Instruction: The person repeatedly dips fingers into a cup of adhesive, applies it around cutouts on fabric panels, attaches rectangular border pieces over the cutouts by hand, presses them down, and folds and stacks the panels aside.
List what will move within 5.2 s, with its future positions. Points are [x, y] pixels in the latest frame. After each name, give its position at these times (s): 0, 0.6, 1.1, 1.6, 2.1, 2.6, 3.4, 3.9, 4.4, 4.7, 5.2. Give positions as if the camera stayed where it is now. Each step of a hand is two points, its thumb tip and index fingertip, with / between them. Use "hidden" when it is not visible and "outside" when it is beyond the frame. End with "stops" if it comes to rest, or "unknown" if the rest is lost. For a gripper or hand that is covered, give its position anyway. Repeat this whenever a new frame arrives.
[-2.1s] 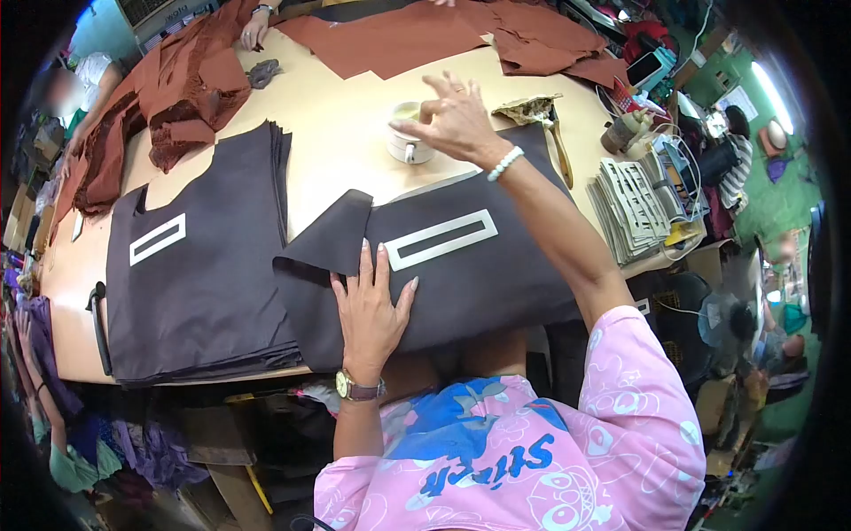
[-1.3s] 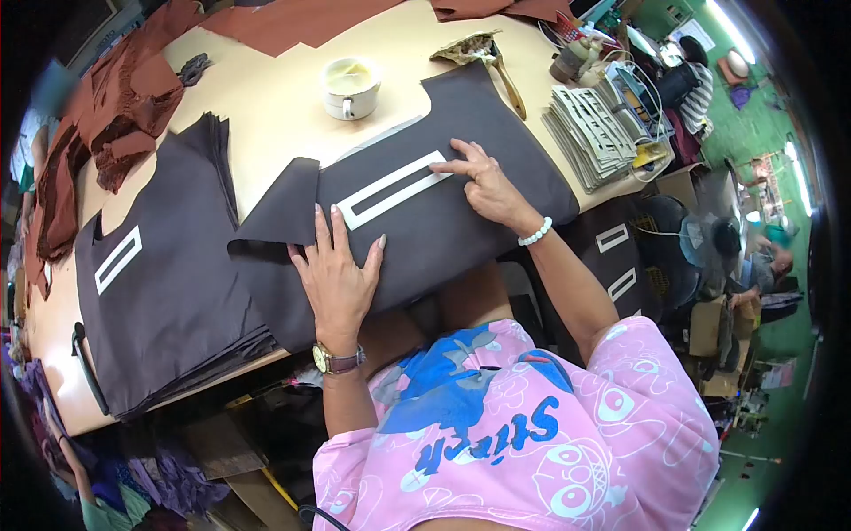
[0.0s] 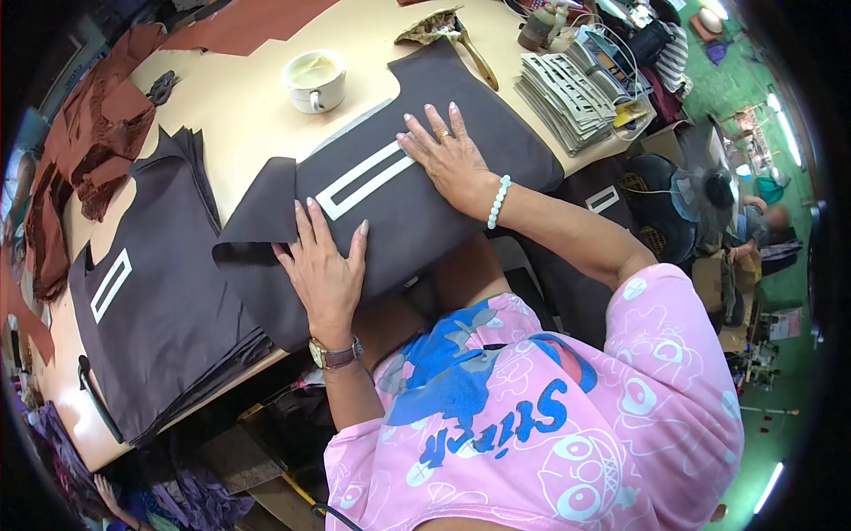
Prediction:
dark fabric panel with white rectangular border: [371, 178] [371, 178] [369, 178] [378, 174] [374, 175] [381, 172] [431, 160] [622, 287] [625, 257] [616, 213] [604, 206]
left hand: [359, 228]/[306, 203] [295, 238]/[245, 222] [288, 236]/[243, 225] [254, 262]/[226, 249] [266, 259]/[234, 249] [249, 254]/[231, 232] [241, 251]/[211, 202] [566, 286]/[583, 249] [571, 266]/[578, 240] [562, 232]/[569, 203] [536, 225]/[527, 195]
right hand: [428, 163]/[402, 134] [368, 207]/[338, 178] [363, 230]/[318, 217] [482, 110]/[479, 80] [344, 236]/[331, 207] [490, 94]/[504, 69] [512, 84]/[528, 57] [667, 292]/[677, 275] [662, 240]/[673, 229] [639, 182]/[650, 171] [627, 179]/[645, 165]

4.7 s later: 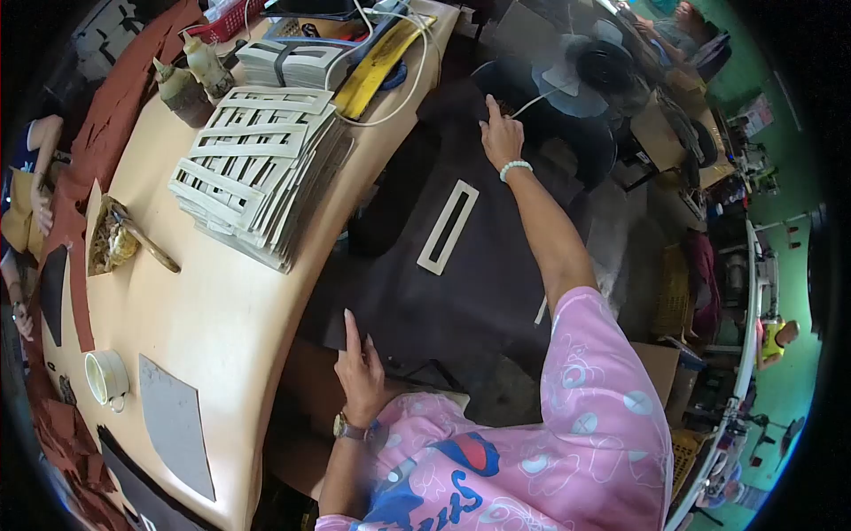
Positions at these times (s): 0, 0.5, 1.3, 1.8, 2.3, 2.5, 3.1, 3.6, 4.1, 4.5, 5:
dark fabric panel with white rectangular border: [448, 227] [438, 212] [442, 201] stops
dark fabric panel with white rectangular border: [153, 508] [153, 508] [153, 508] [157, 515] [165, 486] [172, 456] [187, 402] [190, 395] [183, 406] stops
left hand: [366, 337]/[344, 308] [357, 313]/[327, 284] outside [181, 520]/[169, 512] [196, 508]/[180, 497] [231, 488]/[207, 466] [188, 483]/[163, 477] [202, 473]/[177, 471] stops
right hand: [483, 123]/[489, 96] [466, 127]/[478, 92] [180, 434]/[142, 408] [180, 458]/[141, 437] [138, 452]/[105, 414] [147, 397]/[118, 361] [161, 297]/[130, 258] [112, 390]/[84, 360] [99, 414]/[87, 379] [128, 390]/[124, 395] [185, 388]/[160, 382]

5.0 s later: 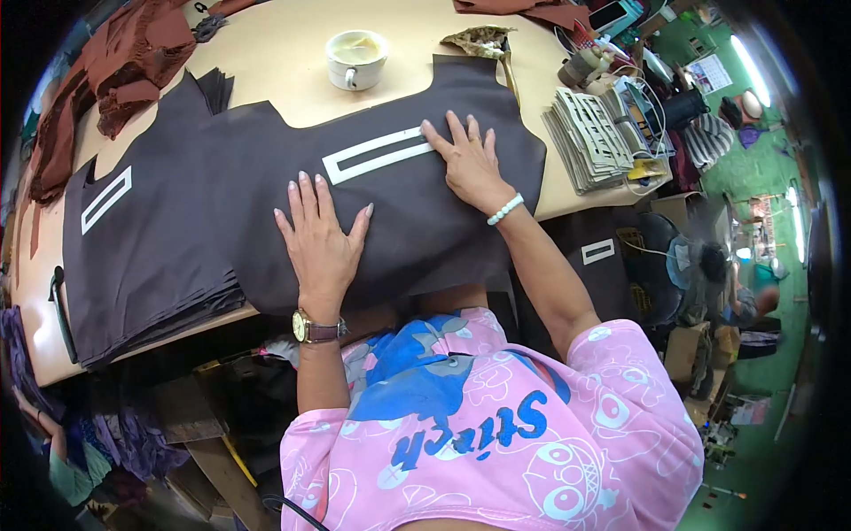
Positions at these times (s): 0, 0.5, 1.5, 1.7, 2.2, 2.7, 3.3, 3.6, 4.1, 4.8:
dark fabric panel with white rectangular border: [380, 155] [381, 157] [380, 156] [380, 157] [373, 160] [381, 156] [400, 163] [565, 257] [609, 347] [599, 298]
right hand: [450, 155]/[430, 127] [440, 153]/[439, 124] [383, 180]/[366, 142] [353, 189]/[336, 151] [416, 158]/[389, 115] [509, 118]/[520, 99] [527, 125]/[544, 101] [623, 272]/[640, 257] [659, 348]/[670, 341] [639, 279]/[648, 270]

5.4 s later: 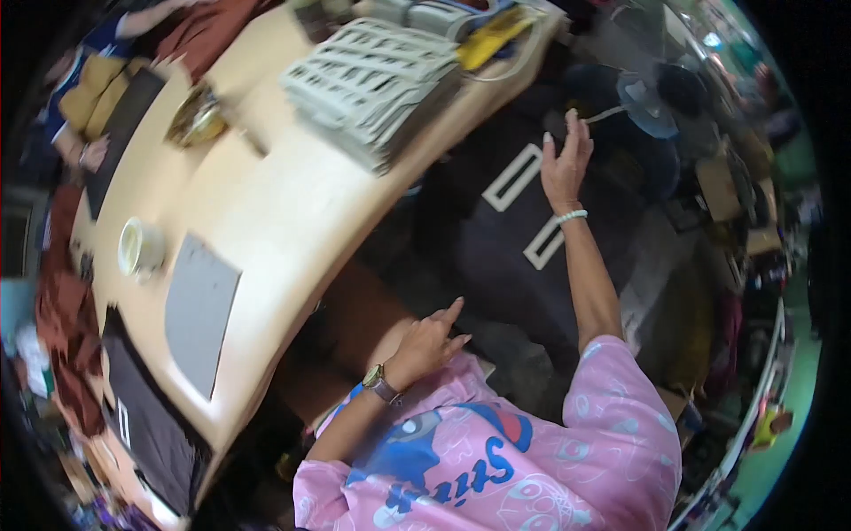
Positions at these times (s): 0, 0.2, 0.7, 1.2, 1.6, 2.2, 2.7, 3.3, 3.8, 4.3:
dark fabric panel with white rectangular border: [133, 419] [133, 419] [133, 419] [132, 421] [145, 371] [200, 321] [234, 300] [230, 303] [220, 312] [210, 298]
left hand: [465, 337]/[459, 295] [386, 348]/[376, 309] [147, 431]/[130, 425] [159, 420]/[150, 407] [175, 371]/[174, 346] [246, 353]/[221, 321] [205, 362]/[173, 350] [191, 368]/[168, 355] [182, 367]/[172, 357] [167, 349]/[158, 344]
right hand: [546, 135]/[570, 111] [398, 149]/[418, 100] [238, 253]/[218, 209] [256, 211]/[240, 178] [189, 280]/[206, 209] [235, 218]/[218, 172] [165, 236]/[133, 196] [129, 265]/[131, 243] [197, 270]/[169, 257] [223, 278]/[191, 272]

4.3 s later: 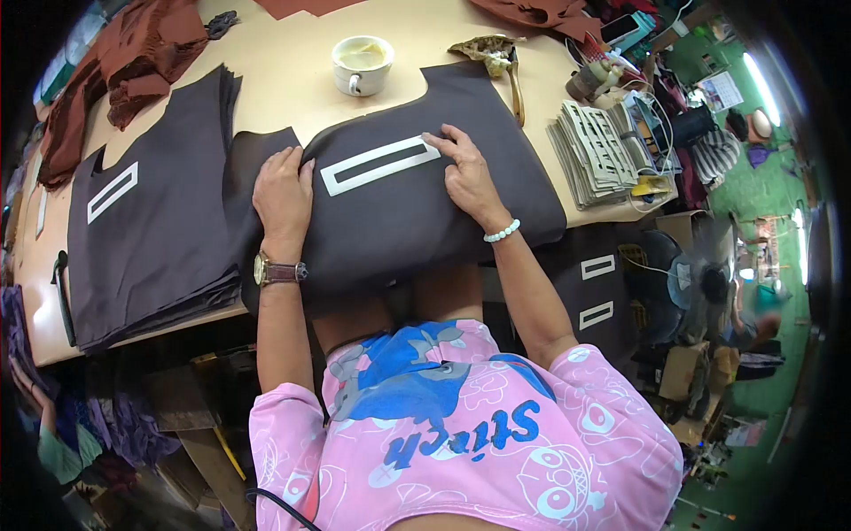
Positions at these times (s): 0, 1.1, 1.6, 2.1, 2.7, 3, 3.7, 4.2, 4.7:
dark fabric panel with white rectangular border: [380, 165] [372, 167] [371, 167] [367, 167] [375, 165] [377, 167] [384, 167] [400, 165] [402, 164]
left hand: [309, 160]/[299, 148] [306, 164]/[295, 150] [307, 163]/[295, 148] [283, 152]/[276, 127] [247, 181]/[233, 155] [233, 222]/[200, 213] [231, 208]/[194, 181] [236, 212]/[225, 170] [231, 209]/[215, 170]
right hand: [452, 168]/[428, 135] [426, 155]/[425, 139] [451, 160]/[431, 127] [435, 171]/[415, 135] [380, 188]/[356, 154] [355, 198]/[329, 167] [497, 135]/[514, 108] [492, 117]/[509, 94] [482, 112]/[499, 90]

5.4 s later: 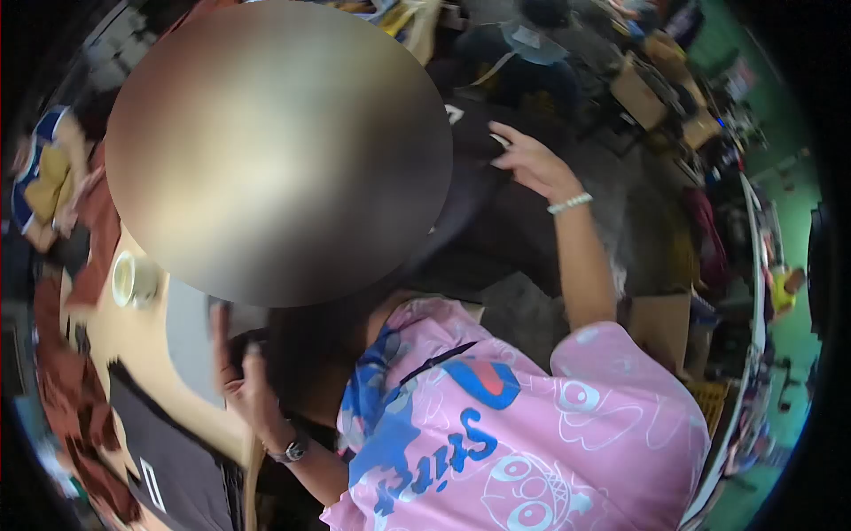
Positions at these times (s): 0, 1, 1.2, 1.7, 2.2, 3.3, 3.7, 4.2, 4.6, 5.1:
dark fabric panel with white rectangular border: [392, 272] [549, 177] [544, 179] [518, 184] stops
dark fabric panel with white rectangular border: [160, 478] [160, 478] [160, 478] [160, 478] [160, 478] [179, 407] [185, 389] [196, 373] [195, 369] [217, 354]
left hand: [254, 349]/[223, 311] [512, 285]/[497, 236] [505, 281]/[482, 238] [460, 261]/[424, 221] [186, 412]/[162, 405] [217, 370]/[199, 362] [176, 406]/[161, 410] [170, 483]/[171, 487] [161, 490]/[156, 490] [162, 481]/[169, 479]
right hand: [499, 161]/[491, 131] [551, 114]/[563, 96] [537, 118]/[550, 96] [498, 110]/[523, 85] [225, 289]/[201, 238] [171, 327]/[149, 283] [183, 290]/[161, 260] [186, 294]/[165, 259] [188, 282]/[170, 242] [204, 257]/[187, 218]

